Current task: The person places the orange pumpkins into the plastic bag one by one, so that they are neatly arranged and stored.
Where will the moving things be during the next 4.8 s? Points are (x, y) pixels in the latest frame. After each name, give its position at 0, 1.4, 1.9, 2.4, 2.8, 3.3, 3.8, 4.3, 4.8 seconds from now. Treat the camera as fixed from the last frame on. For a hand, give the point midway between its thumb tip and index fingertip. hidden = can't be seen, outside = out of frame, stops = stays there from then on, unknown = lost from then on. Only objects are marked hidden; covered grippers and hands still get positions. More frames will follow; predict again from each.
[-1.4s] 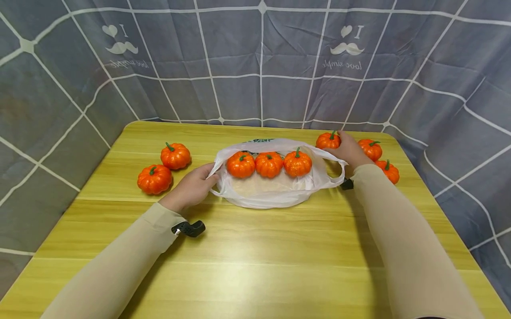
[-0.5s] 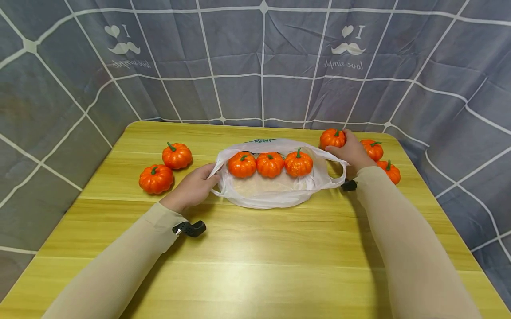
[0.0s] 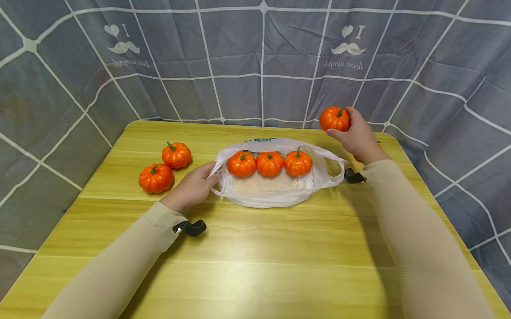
small orange pumpkin: (335, 120) (257, 165) (249, 179) (248, 185) stops
right hand: (334, 117) (254, 163) (247, 177) (245, 184) (245, 183) (245, 182) (245, 183) (264, 163) (352, 131)

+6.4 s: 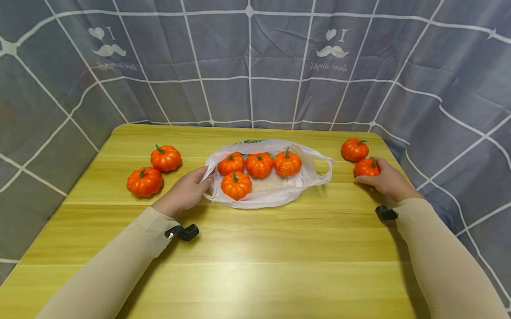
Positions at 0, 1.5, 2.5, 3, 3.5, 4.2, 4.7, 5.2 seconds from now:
small orange pumpkin: (367, 171) (334, 137) (263, 177) (263, 181) stops
right hand: (362, 168) (328, 135) (256, 175) (258, 180) stops

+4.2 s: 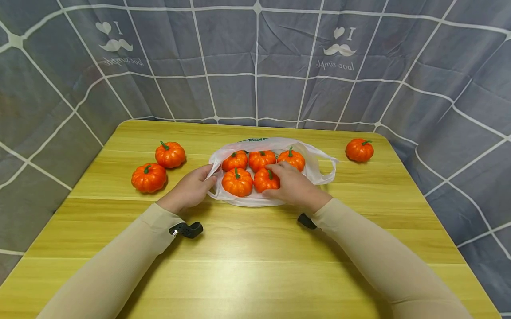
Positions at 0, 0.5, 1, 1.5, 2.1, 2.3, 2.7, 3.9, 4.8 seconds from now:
small orange pumpkin: (359, 151) (359, 151) (359, 151) (359, 151) (359, 151) (359, 151) (358, 150) (359, 149) (331, 120)
right hand: (262, 181) (260, 180) (262, 178) (296, 140) (354, 125) (360, 132) (362, 141) (359, 150) (328, 119)

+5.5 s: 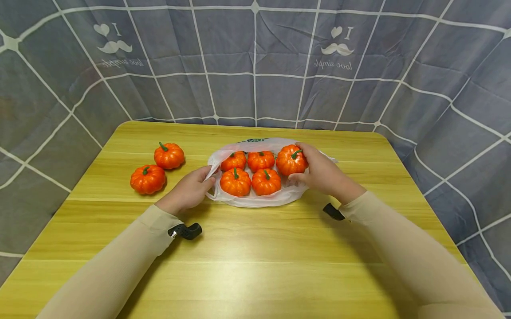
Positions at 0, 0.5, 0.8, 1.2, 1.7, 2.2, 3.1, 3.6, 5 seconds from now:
small orange pumpkin: (291, 160) (293, 174) (294, 176) stops
left hand: (215, 174) (215, 174) (216, 174) (216, 175) (216, 175) (215, 174) (207, 161) (180, 155) (149, 174)
right hand: (289, 160) (291, 171) (291, 174) (290, 177) (291, 179) (292, 179) (306, 160) (315, 162) (314, 165)

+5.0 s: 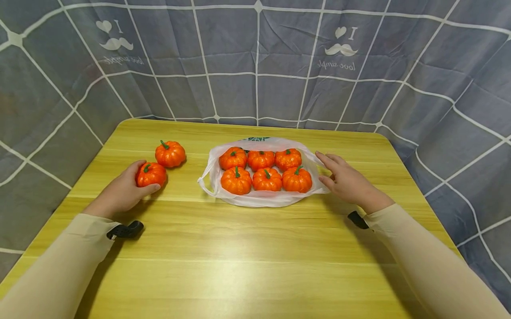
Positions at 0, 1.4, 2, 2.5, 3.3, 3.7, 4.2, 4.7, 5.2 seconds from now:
small orange pumpkin: (151, 175) (151, 176) (190, 154) (241, 153) (251, 159) stops
left hand: (150, 172) (149, 170) (189, 150) (241, 150) (252, 157) (252, 156) (251, 155) (225, 132) (169, 134)
right hand: (315, 165) (316, 162) (316, 157) stops

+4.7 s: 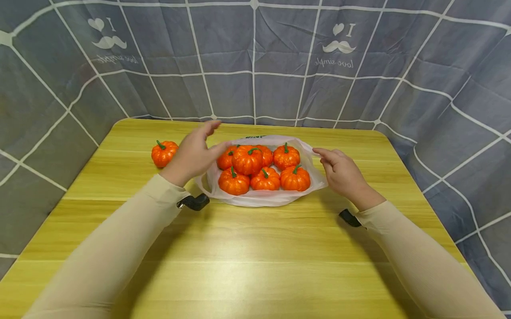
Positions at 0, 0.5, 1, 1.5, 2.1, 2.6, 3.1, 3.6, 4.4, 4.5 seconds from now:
small orange pumpkin: (164, 154) (164, 154) (170, 154) (170, 153) (170, 153) (170, 153) (182, 132) (248, 137) (282, 154) (282, 154)
left hand: (222, 132) (165, 134) (168, 147) (167, 147) (167, 147) (167, 147) (182, 126) (249, 131) (283, 150) (284, 151)

